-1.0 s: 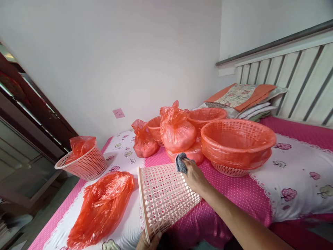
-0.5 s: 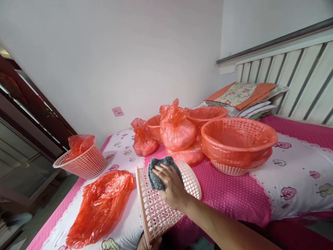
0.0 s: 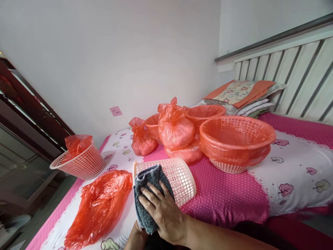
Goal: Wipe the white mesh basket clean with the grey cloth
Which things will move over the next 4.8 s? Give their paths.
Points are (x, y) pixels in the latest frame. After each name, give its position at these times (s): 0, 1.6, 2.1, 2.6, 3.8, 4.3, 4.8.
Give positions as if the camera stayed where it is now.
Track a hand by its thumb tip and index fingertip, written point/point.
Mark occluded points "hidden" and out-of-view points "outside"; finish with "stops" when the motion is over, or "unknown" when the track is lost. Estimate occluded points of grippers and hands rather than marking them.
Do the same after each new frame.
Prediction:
white mesh basket: (168, 184) (157, 186) (162, 182) (156, 183) (158, 194) (164, 188) (160, 188)
grey cloth: (151, 194) (176, 168) (149, 195) (163, 191) (162, 169) (146, 188) (154, 206)
left hand: (151, 208)/(153, 200) (156, 203)/(155, 195) (152, 203)/(152, 196) (157, 207)/(157, 200) (159, 227)/(160, 218) (162, 230)/(160, 223) unknown
right hand: (146, 221)/(137, 197) (176, 180)/(172, 163) (145, 228)/(136, 198) (168, 212)/(155, 192) (159, 177)/(157, 163) (136, 219)/(132, 187) (157, 232)/(141, 215)

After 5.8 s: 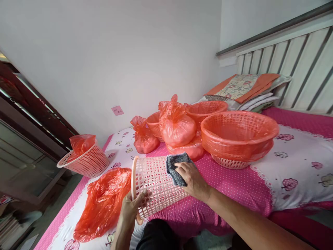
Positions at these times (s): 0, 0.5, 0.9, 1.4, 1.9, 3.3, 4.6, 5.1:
white mesh basket: (160, 185) (162, 186) (163, 189) (162, 193) (164, 187) (167, 183) (165, 186) (168, 187)
grey cloth: (177, 168) (189, 168) (183, 163) (164, 171) (176, 159) (152, 178) (159, 179) (153, 190)
left hand: (147, 188)/(148, 189) (152, 202)/(155, 203) (160, 215)/(160, 211) (159, 218)/(161, 216) (158, 213)/(158, 210) (158, 208)/(157, 201) (161, 218)/(161, 211) (162, 221)/(160, 215)
right hand: (176, 181)/(173, 173) (183, 161)/(181, 161) (172, 167)/(171, 158) (152, 192)/(148, 170) (175, 166)/(174, 156) (147, 199)/(138, 182) (151, 210)/(145, 184) (153, 214)/(143, 195)

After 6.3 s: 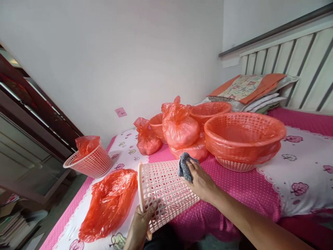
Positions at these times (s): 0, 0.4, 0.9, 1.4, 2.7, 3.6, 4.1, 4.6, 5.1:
white mesh basket: (166, 193) (167, 196) (172, 194) (174, 191) (168, 191) (167, 199) (172, 195) (169, 198) (167, 202)
grey cloth: (186, 167) (180, 167) (157, 180) (156, 187) (187, 166) (165, 169) (153, 188) (158, 181) (163, 181)
left hand: (157, 202)/(161, 200) (165, 220)/(165, 210) (165, 219)/(165, 211) (163, 219)/(159, 203) (159, 211)/(159, 206) (160, 232)/(161, 222) (151, 209)/(154, 206) (158, 231)/(161, 223) (148, 203)/(151, 198)
right hand: (184, 177)/(185, 162) (171, 178)/(171, 163) (147, 207)/(144, 178) (147, 213)/(140, 190) (185, 174)/(183, 161) (159, 182)/(154, 169) (142, 225)/(137, 193) (151, 203)/(146, 180) (154, 205)/(149, 179)

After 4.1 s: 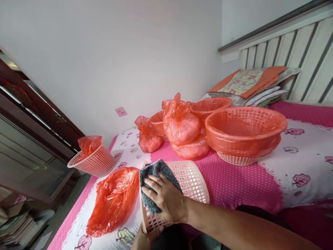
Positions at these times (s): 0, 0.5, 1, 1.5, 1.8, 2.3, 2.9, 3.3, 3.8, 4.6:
white mesh basket: (175, 190) (172, 193) (170, 197) (166, 186) (167, 186) (166, 188) (169, 191) (171, 182) (170, 182) (167, 183)
grey cloth: (157, 183) (161, 177) (166, 177) (180, 162) (185, 163) (183, 163) (163, 172) (154, 183) (156, 182) (180, 158)
left hand: (155, 204)/(158, 201) (163, 224)/(165, 217) (152, 197)/(154, 193) (154, 195)/(156, 191) (155, 197)/(157, 192) (165, 212)/(165, 205) (168, 220)/(168, 210) (165, 213)/(162, 204) unknown
right hand: (147, 219)/(141, 189) (155, 198)/(149, 176) (158, 199)/(152, 175) (177, 176)/(173, 160) (183, 173)/(182, 157) (179, 175)/(177, 159) (154, 193)/(152, 170) (151, 212)/(142, 187) (152, 206)/(145, 184) (174, 165)/(175, 157)

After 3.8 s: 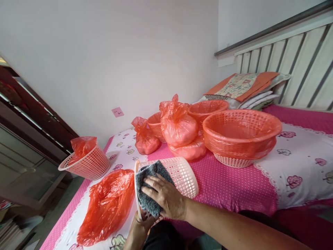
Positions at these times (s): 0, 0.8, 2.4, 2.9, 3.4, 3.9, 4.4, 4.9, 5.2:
white mesh basket: (167, 185) (164, 186) (167, 185) (171, 179) (173, 179) (165, 181) (162, 183) (164, 185) (164, 185)
grey cloth: (152, 185) (177, 160) (169, 163) (157, 179) (160, 178) (182, 161) (181, 165) (180, 162) (179, 162)
right hand: (149, 211)/(141, 188) (171, 168)/(172, 159) (161, 177)/(160, 162) (148, 219)/(146, 188) (152, 199)/(145, 179) (177, 167)/(176, 156) (172, 174)/(174, 156) (179, 161)/(180, 151) (178, 163)/(179, 152)

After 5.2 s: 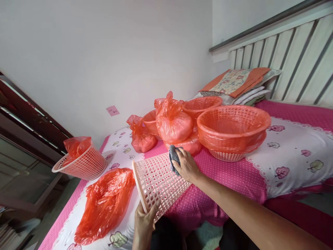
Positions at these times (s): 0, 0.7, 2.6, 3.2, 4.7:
white mesh basket: (160, 183) (160, 180) (167, 177) (160, 182) (167, 185)
grey cloth: (174, 159) (178, 159) (151, 180) (175, 156) (151, 182)
left hand: (162, 203)/(156, 194) (158, 192)/(156, 191) (163, 208)/(158, 202) (160, 200)/(158, 195) (163, 220)/(163, 215)
right hand: (173, 160)/(174, 150) (185, 170)/(173, 156) (146, 204)/(137, 187) (174, 167)/(170, 154) (146, 216)/(136, 192)

